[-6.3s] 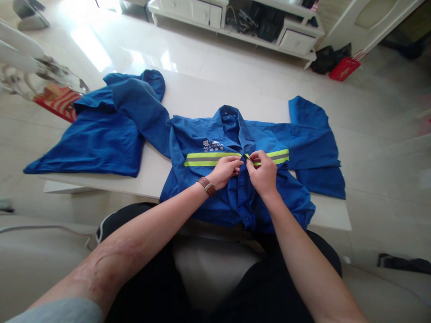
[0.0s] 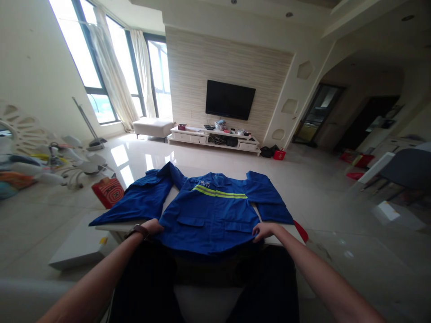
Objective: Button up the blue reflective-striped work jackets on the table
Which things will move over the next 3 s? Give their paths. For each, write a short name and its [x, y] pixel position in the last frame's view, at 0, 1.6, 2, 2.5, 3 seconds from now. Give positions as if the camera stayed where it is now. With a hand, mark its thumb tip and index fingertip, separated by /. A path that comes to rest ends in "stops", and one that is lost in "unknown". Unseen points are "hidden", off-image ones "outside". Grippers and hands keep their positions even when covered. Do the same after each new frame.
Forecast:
left hand: [164, 222]/[163, 221] [208, 220]/[211, 212] [193, 183]/[197, 184] [194, 193]/[192, 190] [194, 202]/[198, 203]
right hand: [257, 242]/[254, 237] [278, 191]/[281, 189] [239, 185]/[233, 182] [243, 202]/[244, 198] [252, 200]/[252, 195]

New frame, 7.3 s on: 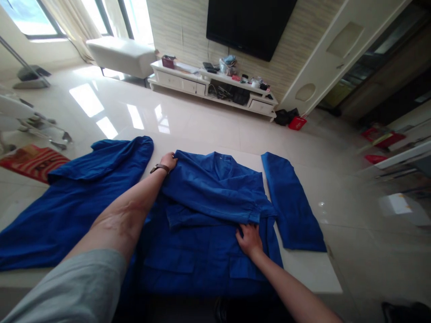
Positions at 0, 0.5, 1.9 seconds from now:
blue reflective-striped work jacket: [212, 223] [207, 223] [216, 206]
right hand: [237, 231]/[235, 224] [237, 230]/[236, 224] [234, 186]/[234, 183]

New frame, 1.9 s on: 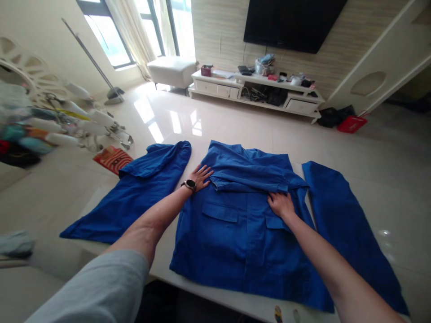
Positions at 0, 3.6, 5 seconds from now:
blue reflective-striped work jacket: [246, 215] [406, 296] hidden
left hand: [210, 181]/[214, 171] [279, 160]/[274, 160] [168, 233]/[169, 215]

